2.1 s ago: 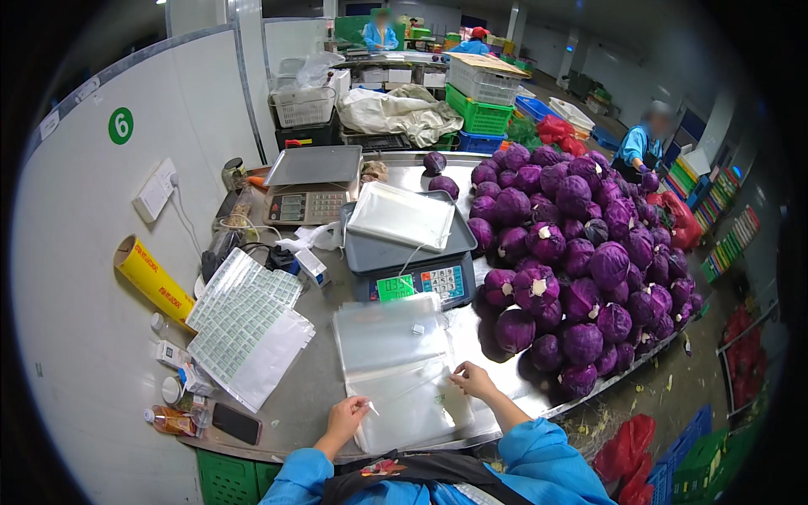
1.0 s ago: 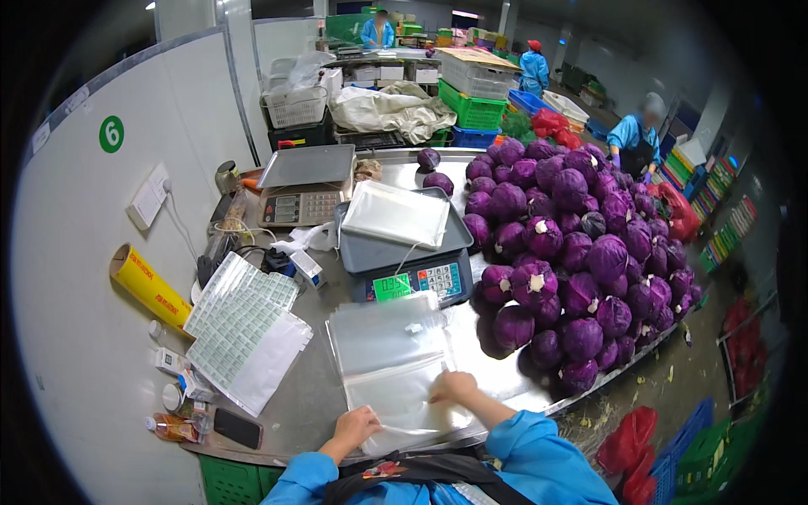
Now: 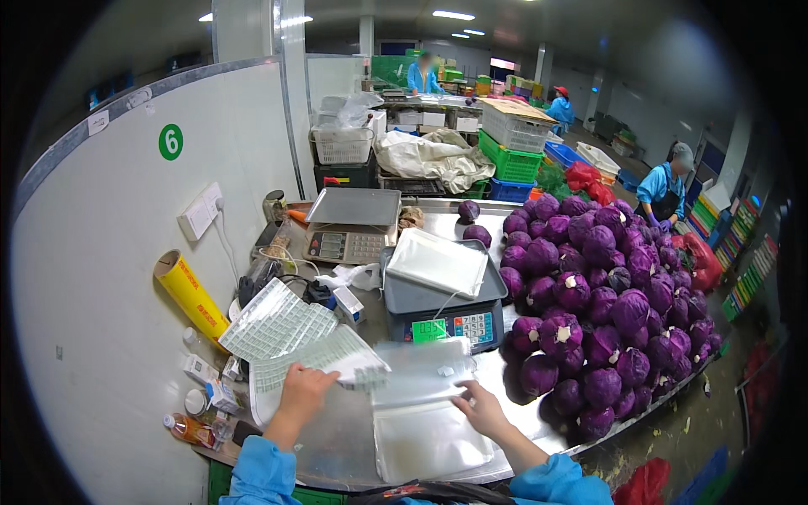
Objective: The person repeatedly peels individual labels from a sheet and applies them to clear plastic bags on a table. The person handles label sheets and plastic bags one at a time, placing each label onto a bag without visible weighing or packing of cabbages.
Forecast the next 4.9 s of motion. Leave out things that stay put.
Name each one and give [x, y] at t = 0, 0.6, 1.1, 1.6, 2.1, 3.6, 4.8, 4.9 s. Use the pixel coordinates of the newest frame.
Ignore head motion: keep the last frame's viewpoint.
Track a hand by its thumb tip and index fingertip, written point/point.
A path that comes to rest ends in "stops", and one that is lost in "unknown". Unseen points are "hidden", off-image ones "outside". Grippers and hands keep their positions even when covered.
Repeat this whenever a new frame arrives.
label sheet with green stickers and white backing: [309, 367] [398, 415] [373, 395] [287, 369] [287, 369] [287, 369] [319, 406] [332, 407]
left hand: [322, 385]/[336, 375] [377, 409]/[389, 400] [347, 393]/[353, 382] [348, 436]/[351, 426] [370, 422]/[372, 425] [398, 451]/[395, 451] [257, 413]/[244, 397] [260, 416]/[248, 400]
right hand: [453, 403]/[460, 387] [403, 412]/[418, 396] [418, 404]/[429, 393] [466, 429]/[472, 432] [476, 414]/[484, 411] [454, 443]/[462, 426] [403, 385]/[394, 377] [407, 381]/[408, 362]

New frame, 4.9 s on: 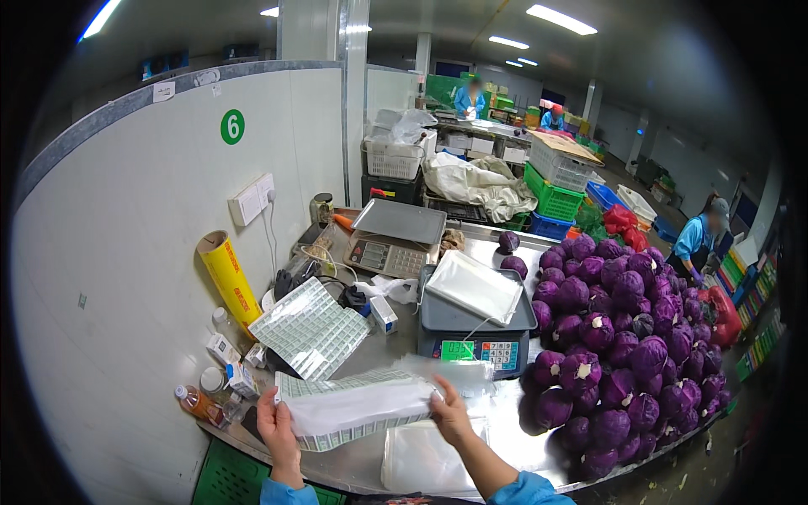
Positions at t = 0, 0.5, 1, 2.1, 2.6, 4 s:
label sheet with green stickers and white backing: [353, 408] [395, 410] [410, 417] [443, 437] [438, 450] [441, 441]
left hand: [283, 404]/[274, 387] [325, 413]/[321, 398] [333, 403]/[333, 402] [400, 426]/[398, 423] [426, 439]/[428, 434] [421, 427]/[413, 427]
right hand: [432, 395]/[435, 377] [467, 410]/[465, 392] [492, 410]/[498, 404] [494, 437]/[515, 400] [467, 437]/[477, 424] [471, 438]/[477, 416]

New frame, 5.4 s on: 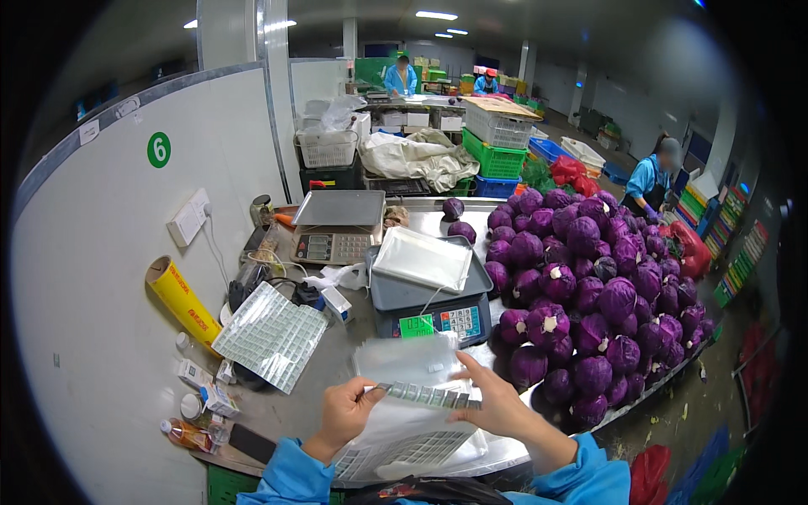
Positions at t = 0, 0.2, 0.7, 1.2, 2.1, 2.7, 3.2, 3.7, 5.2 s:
label sheet with green stickers and white backing: [404, 432] [407, 438] [412, 440] [393, 426] [293, 355] [259, 367] stops
clear plastic bags: [433, 451] [433, 451] [433, 451] [433, 451] [433, 451] [421, 435] [421, 432] [419, 434] [423, 428]
strip of green labels: hidden hidden hidden [451, 378] [473, 416] [484, 418] [480, 412] [455, 420] hidden
left hand: [384, 391]/[377, 392] [404, 396]/[398, 395] [413, 406]/[409, 397] [370, 401]/[375, 396] [270, 416]/[276, 405] [375, 441]/[374, 439] [388, 450]/[386, 450] [391, 459]/[391, 452] [372, 423]/[372, 424]
right hand: [451, 409]/[458, 361] [432, 413]/[437, 368] [424, 401]/[429, 392] [451, 399]/[460, 370] [475, 408]/[476, 407] [476, 412]/[487, 414] [469, 406]/[486, 402] [451, 430]/[465, 411] [477, 404]/[487, 393]

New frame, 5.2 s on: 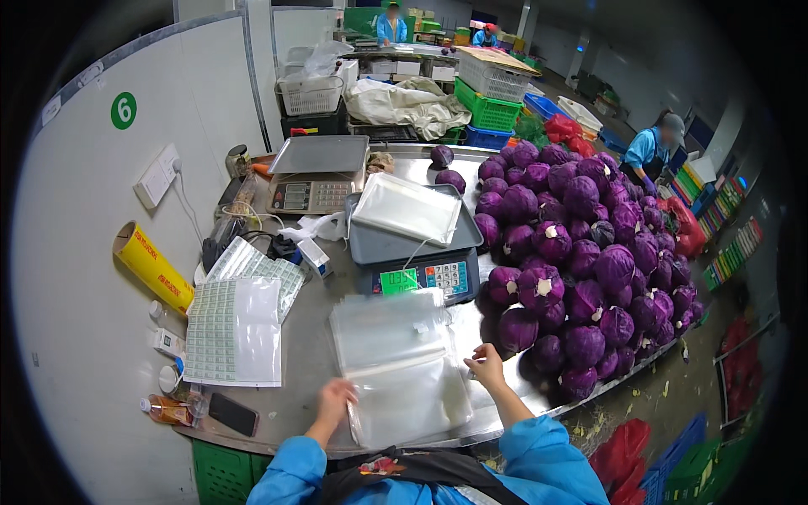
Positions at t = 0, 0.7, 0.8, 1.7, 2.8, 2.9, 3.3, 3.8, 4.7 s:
label sheet with green stickers and white backing: [234, 331] [234, 331] [234, 331] [230, 332] [387, 359] [392, 359] [391, 380] [359, 408] [359, 397]
left hand: [353, 387]/[353, 389] [378, 421]/[378, 421] [378, 421]/[377, 421] [279, 351]/[273, 328] [392, 386]/[386, 368] [388, 383]/[384, 374] [379, 377]/[368, 381] [391, 389]/[377, 385] [347, 376]/[352, 373]
right hand: [463, 368]/[474, 356] [437, 391]/[439, 378] [442, 389]/[444, 375] [444, 388]/[461, 367] [439, 375]/[442, 359] [441, 375]/[443, 358] [444, 374]/[447, 376] [419, 393]/[422, 359] [457, 365]/[470, 346]

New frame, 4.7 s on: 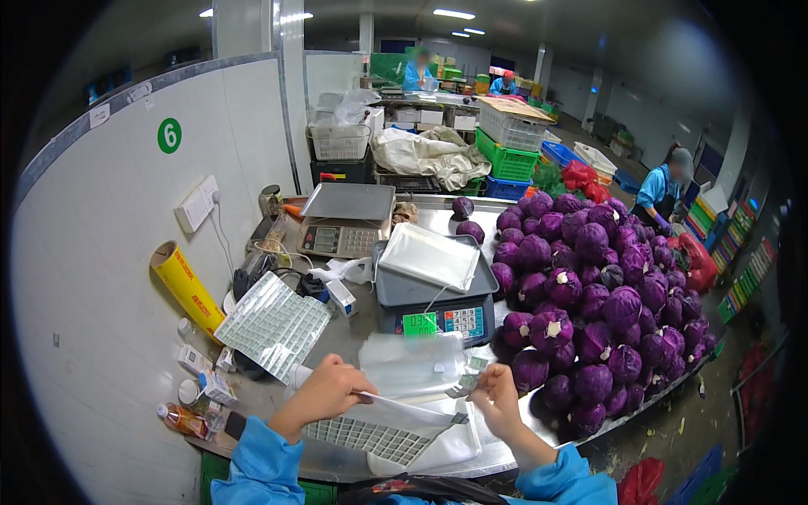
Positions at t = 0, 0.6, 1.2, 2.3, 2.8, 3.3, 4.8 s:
label sheet with green stickers and white backing: [376, 424] [291, 349] stops
strip of green labels: [470, 377] [467, 427] [490, 410] [456, 421] [454, 422] [454, 426] hidden
left hand: [368, 401]/[373, 398] [297, 394]/[301, 386] [392, 456]/[389, 450] [390, 451]/[387, 449] [389, 449]/[387, 443] [387, 450]/[384, 449] [351, 395]/[372, 393]
right hand: [468, 395]/[481, 378] [461, 415]/[466, 419] [486, 395]/[493, 399] [455, 423]/[465, 408] [452, 426]/[465, 412] [456, 423]/[470, 413] outside

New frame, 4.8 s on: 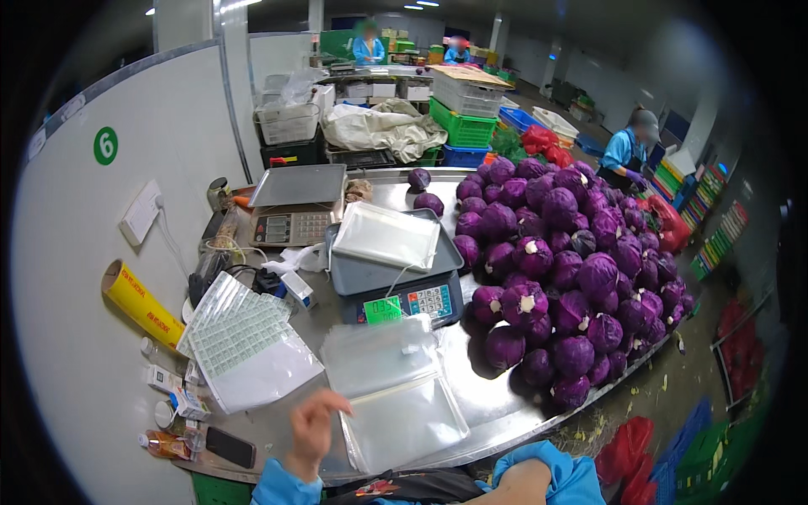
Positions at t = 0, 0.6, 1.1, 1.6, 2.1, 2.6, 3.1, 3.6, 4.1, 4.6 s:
label sheet with green stickers and white backing: [252, 357] [245, 363] [239, 367] [320, 359] [345, 376] [379, 407] [398, 418] [390, 391] [383, 375] [404, 408]
left hand: [312, 407]/[334, 401] [207, 364]/[205, 365] [235, 392]/[234, 372] [262, 421]/[246, 391] [276, 406]/[274, 401] [275, 394]/[274, 393] [356, 402]/[350, 399] [355, 394]/[351, 388] [344, 390]/[353, 376] [351, 402]/[354, 394]
right hand: outside [465, 439]/[463, 448] [385, 384]/[384, 370] [403, 353]/[410, 318] [442, 374]/[444, 364] [465, 375]/[464, 379] [415, 416]/[412, 393] [411, 395]/[415, 380] [428, 390]/[431, 367] [434, 391]/[441, 380]

